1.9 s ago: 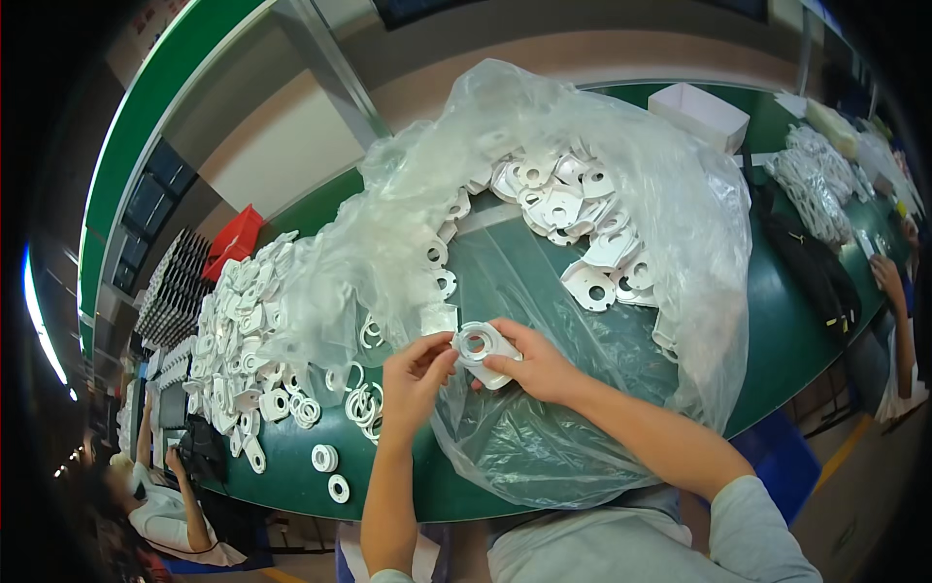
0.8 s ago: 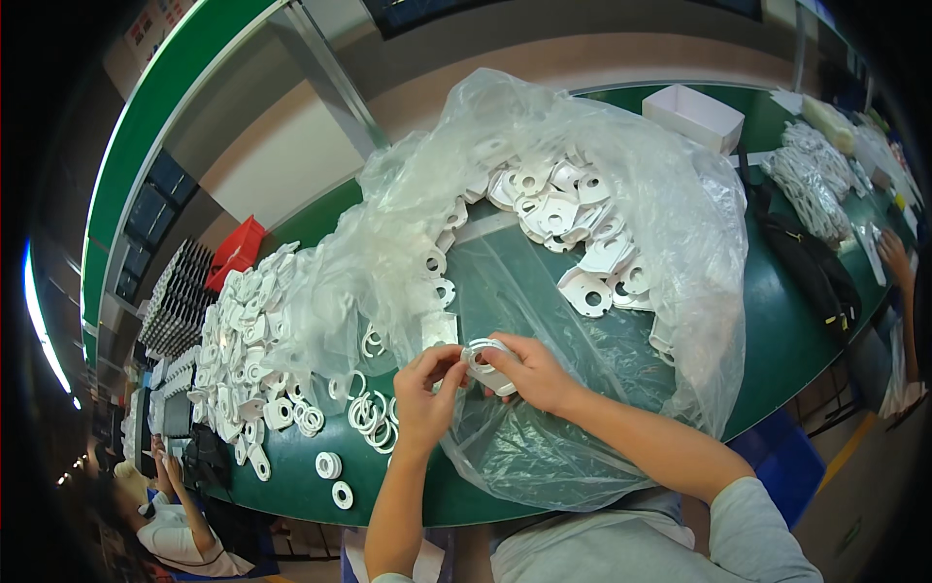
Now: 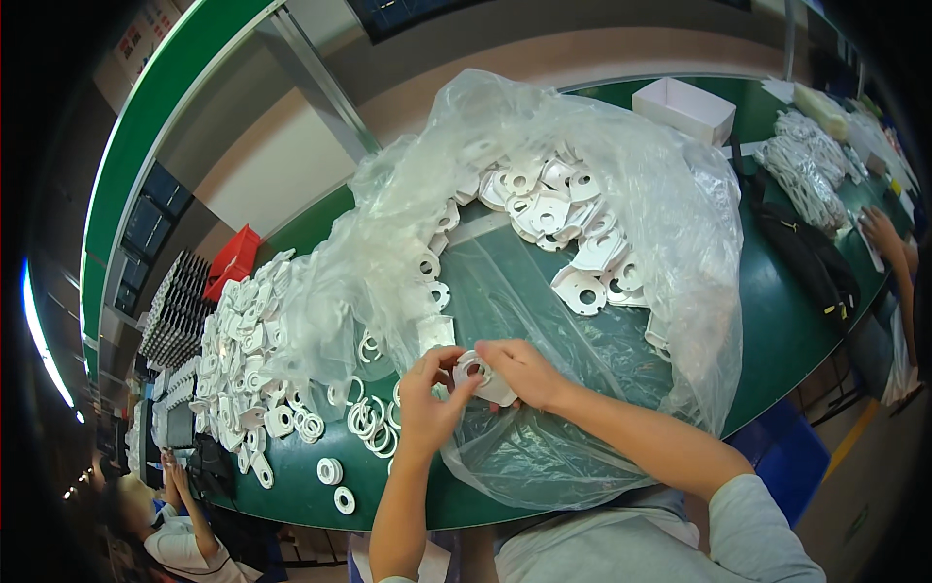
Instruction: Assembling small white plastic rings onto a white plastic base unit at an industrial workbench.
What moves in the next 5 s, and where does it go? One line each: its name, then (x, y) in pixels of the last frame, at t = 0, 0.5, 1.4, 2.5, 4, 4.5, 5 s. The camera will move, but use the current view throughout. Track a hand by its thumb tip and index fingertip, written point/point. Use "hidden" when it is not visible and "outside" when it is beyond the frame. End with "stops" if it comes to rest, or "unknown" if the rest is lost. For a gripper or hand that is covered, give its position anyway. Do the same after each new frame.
white plastic base plate: (485, 377) (419, 375) hidden hidden hidden hidden hidden
white plastic base plate: (580, 290) (580, 290) (569, 278) (474, 367) (500, 364) (485, 375) (489, 364)
white plastic split ring: (472, 370) (398, 372) hidden hidden hidden hidden hidden
white plastic washer: (312, 426) (312, 426) (312, 426) (303, 435) (490, 353) (472, 365) (477, 355)
left hand: (466, 371)/(462, 355) (380, 374)/(379, 356) (515, 441)/(520, 400) (306, 427)/(301, 422) (479, 390)/(492, 368) (469, 387)/(473, 371) (380, 394)/(374, 374)
right hand: (478, 347)/(475, 375) (491, 341)/(474, 364) (581, 281)/(560, 259) (495, 353)/(483, 328) (495, 367)/(494, 388) (505, 329)/(469, 389) (507, 328)/(476, 377)

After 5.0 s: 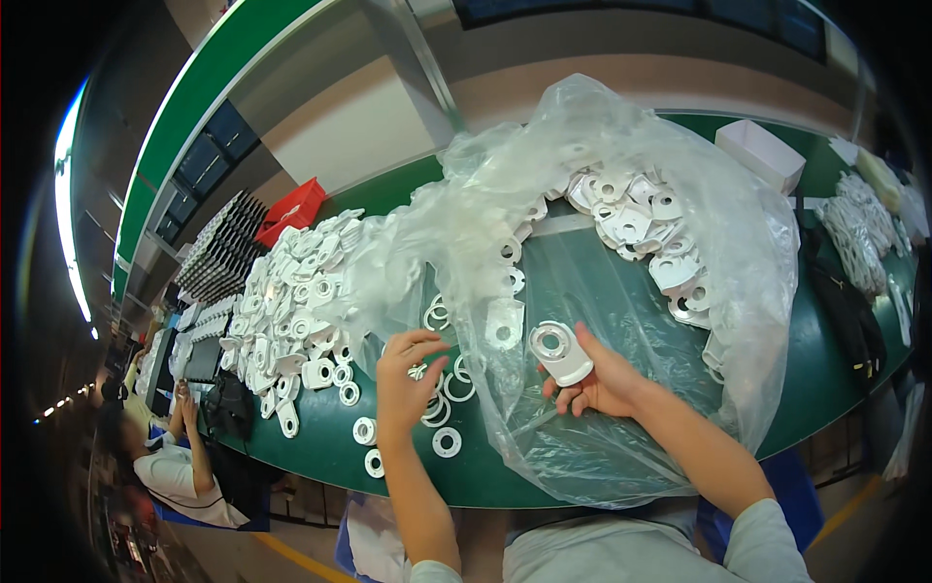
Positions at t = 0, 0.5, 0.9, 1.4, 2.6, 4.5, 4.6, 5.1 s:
white plastic base plate: (561, 353) (558, 358) (551, 356) (548, 362) (549, 367) (479, 374) (445, 367) hidden
white plastic washer: (550, 343) (550, 346) (545, 344) (542, 349) (543, 355) (461, 370) (431, 364) hidden
white plastic split ring: hidden (431, 371) (509, 341) (537, 349) (539, 355) (459, 370) (429, 365) hidden
left hand: (444, 363)/(444, 341) (445, 364)/(443, 355) (483, 343)/(490, 343) (513, 347)/(520, 345) (518, 354)/(520, 340) (462, 372)/(458, 358) (420, 365)/(415, 354) (341, 317)/(339, 307)
right hand: (580, 323)/(540, 364) (579, 324)/(544, 356) (550, 371)/(535, 361) (550, 389)/(533, 366) (544, 370)/(529, 353) (564, 357)/(550, 378) (565, 356)/(551, 376) (606, 309)/(602, 299)

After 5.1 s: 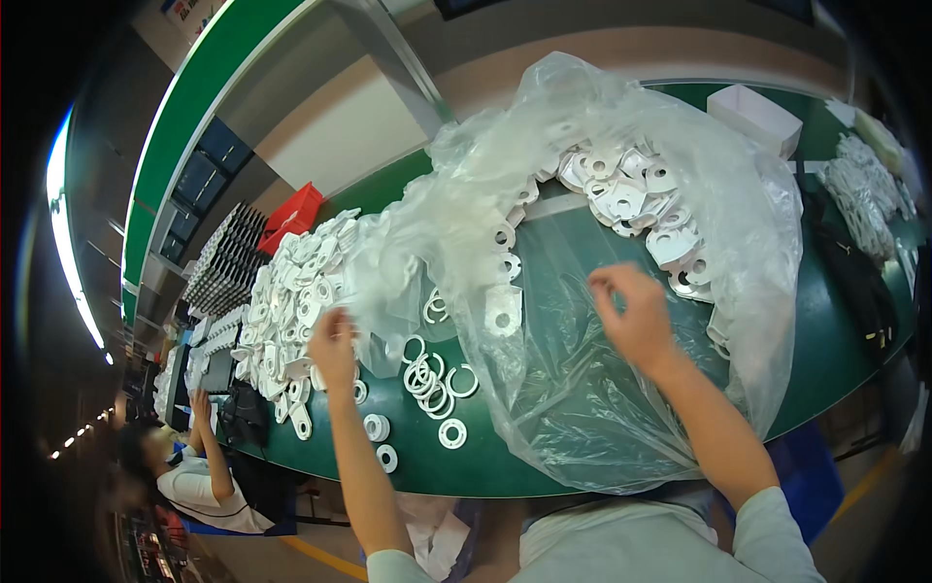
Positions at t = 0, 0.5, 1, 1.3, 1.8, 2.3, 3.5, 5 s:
white plastic base plate: (671, 245) (652, 256) (582, 317) (567, 327) (571, 337) stops
white plastic washer: (451, 433) (451, 433) (451, 433) (456, 433) (513, 379) (559, 327) stops
bunch of white split rings: (435, 306) (436, 312) (424, 332) (439, 334) stops
white plastic split ring: (462, 382) (462, 382) (462, 382) (462, 382) (462, 382) (462, 382) (459, 381) (542, 334)
left hand: (345, 318)/(341, 309) (444, 324)/(437, 312) (413, 339)/(412, 322) (443, 436)/(440, 420) (498, 403)/(497, 380) (535, 367)/(557, 333) (449, 401)/(452, 387) (528, 322)/(529, 311)
right hand: (606, 291)/(602, 281) (655, 266)/(650, 246) (587, 322)/(580, 303) (572, 347)/(559, 315) (570, 350)/(554, 319) (569, 342)/(555, 315) (571, 340)/(556, 311) (566, 346)/(554, 320)

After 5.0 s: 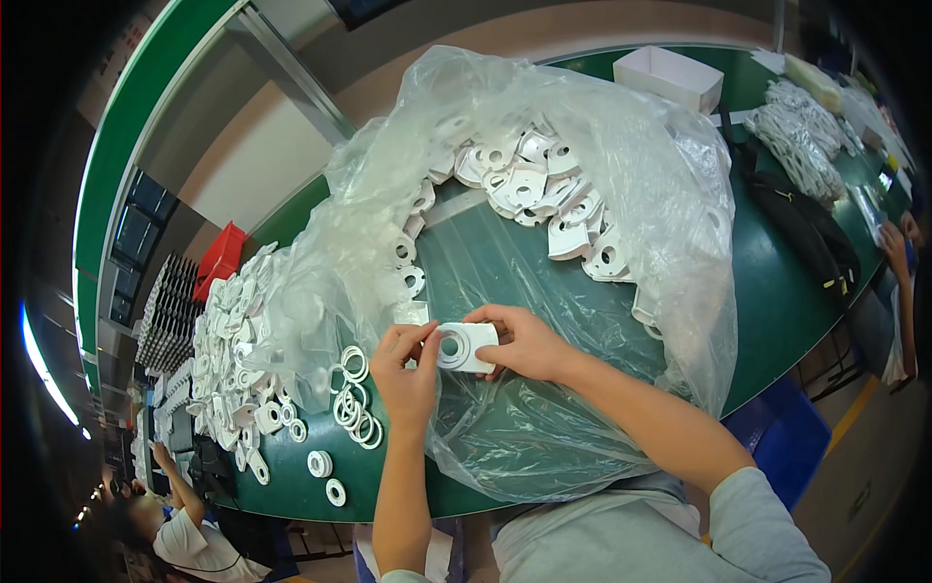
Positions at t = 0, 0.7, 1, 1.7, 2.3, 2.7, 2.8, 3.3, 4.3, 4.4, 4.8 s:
white plastic base plate: (466, 347) (476, 330) (479, 336) (482, 340) (490, 353) (383, 389) (319, 403) hidden hidden hidden hidden
white plastic base plate: (568, 239) (568, 239) (568, 239) (568, 239) (568, 239) (568, 239) (568, 239) (568, 239) (559, 237) (565, 236) (451, 317)
white plastic washer: (450, 345) (462, 325) (470, 327) (475, 331) (482, 346) (366, 390) (304, 407) hidden hidden hidden hidden
white plastic split ring: (450, 347) (459, 324) (468, 326) (472, 329) (479, 345) (361, 392) (301, 409) hidden hidden hidden hidden
white plastic washer: hidden hidden hidden hidden hidden hidden hidden (332, 374) (504, 420) (500, 422) (438, 318)
left hand: (434, 337)/(433, 325) (448, 340)/(445, 319) (450, 342)/(448, 323) (454, 342)/(454, 324) (475, 350)/(472, 330) (349, 388)/(349, 376) (289, 407)/(288, 399) (296, 373)/(292, 365) (514, 442)/(514, 404) (507, 442)/(508, 404) (454, 343)/(435, 302)
right hand: (477, 354)/(463, 329) (477, 337)/(476, 318) (472, 333)/(469, 332) (479, 331)/(473, 329) (484, 319)/(485, 341) (494, 317)/(484, 342) (489, 323)/(482, 346) (491, 325)/(488, 346) (565, 249)/(560, 241) (574, 252)/(565, 241) (499, 316)/(477, 315)

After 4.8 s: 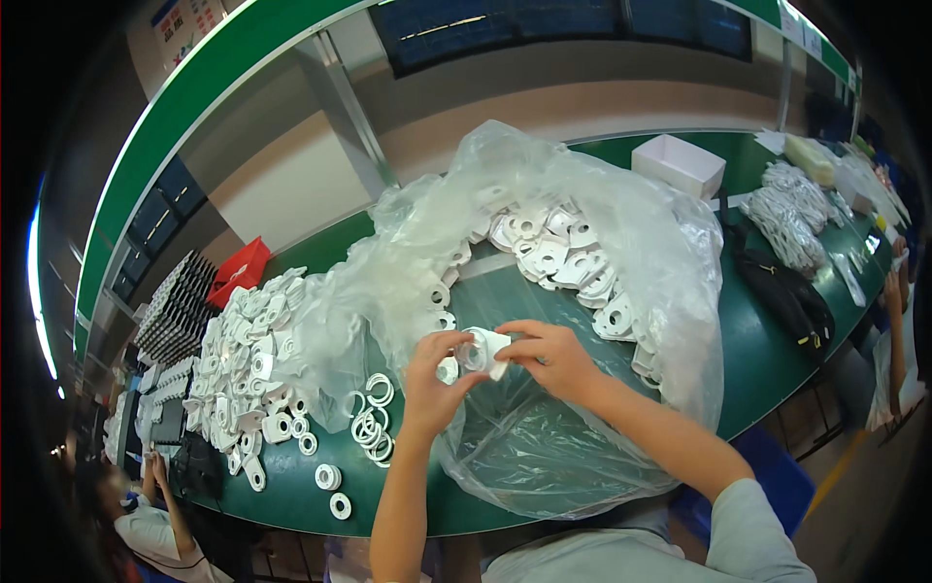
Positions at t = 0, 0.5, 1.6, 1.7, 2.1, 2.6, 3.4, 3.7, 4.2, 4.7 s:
white plastic base plate: (485, 353) (511, 379) (520, 378) (518, 380) (505, 380) (508, 396) (507, 403) (511, 389) (512, 381) (515, 380)
white plastic washer: (470, 354) (497, 380) (510, 372) (507, 374) (493, 373) (493, 391) (490, 401) (495, 385) (499, 375) (503, 373)
white plastic split ring: hidden (380, 383) (377, 382) (365, 377) (417, 374) (478, 392) (494, 398) (499, 381) (500, 371) (504, 369)
left hand: (480, 378)/(471, 340) (499, 400)/(503, 364) (379, 395)/(373, 391) (362, 385)/(358, 383) (405, 361)/(409, 350) (472, 381)/(471, 371) (488, 392)/(488, 382) (459, 366)/(463, 354) (479, 378)/(481, 370) (482, 379)/(486, 369)
right hand: (523, 358)/(506, 355) (520, 369)/(509, 360) (514, 375)/(508, 373) (514, 375)/(507, 374) (515, 394)/(494, 371) (519, 404)/(490, 392) (508, 409)/(492, 404) (507, 393)/(495, 384) (509, 389)/(498, 373) (508, 388)/(501, 378)

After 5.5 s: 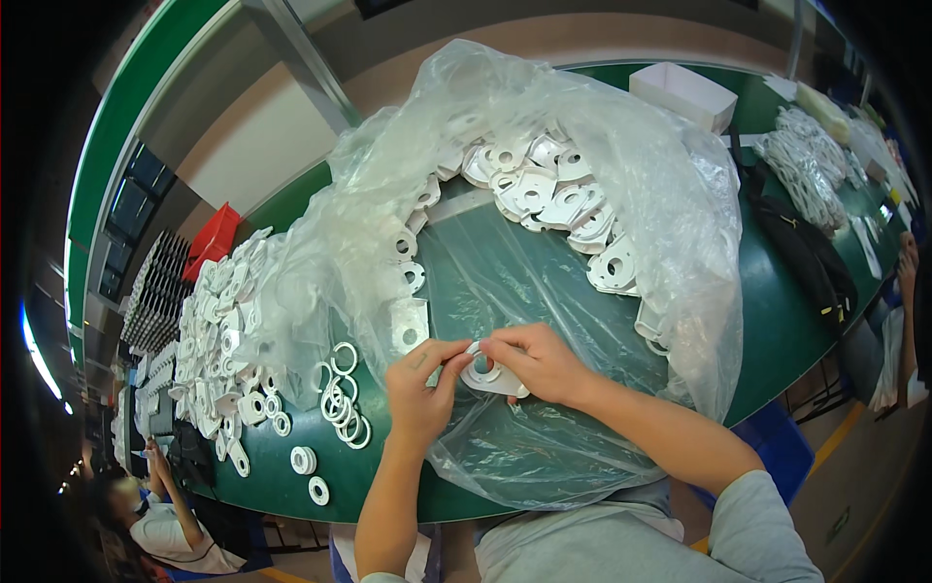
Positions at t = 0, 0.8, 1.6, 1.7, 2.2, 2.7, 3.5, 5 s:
white plastic base plate: (495, 372) (398, 377) hidden hidden hidden hidden hidden hidden
white plastic base plate: hidden hidden hidden (560, 214) (527, 197) (464, 295) (421, 394) (429, 373)
white plastic washer: (484, 364) (376, 378) hidden hidden hidden hidden hidden hidden
white plastic split ring: (482, 361) (376, 378) hidden hidden hidden hidden hidden hidden
white plastic washer: (303, 459) (303, 459) (303, 459) (303, 459) (303, 459) (282, 429) (416, 375) (420, 363)
left hand: (464, 357)/(466, 342) (354, 376)/(353, 363) (510, 387)/(511, 339) (505, 395)/(506, 346) (424, 348)/(422, 333) (291, 418)/(284, 412) (395, 369)/(391, 355) (316, 325)/(322, 326)
right hand: (486, 346)/(492, 364) (503, 328)/(489, 350) (506, 342)/(495, 340) (516, 296)/(511, 294) (545, 194)/(548, 184) (468, 275)/(461, 264) (435, 392)/(422, 366) (434, 358)/(422, 347)

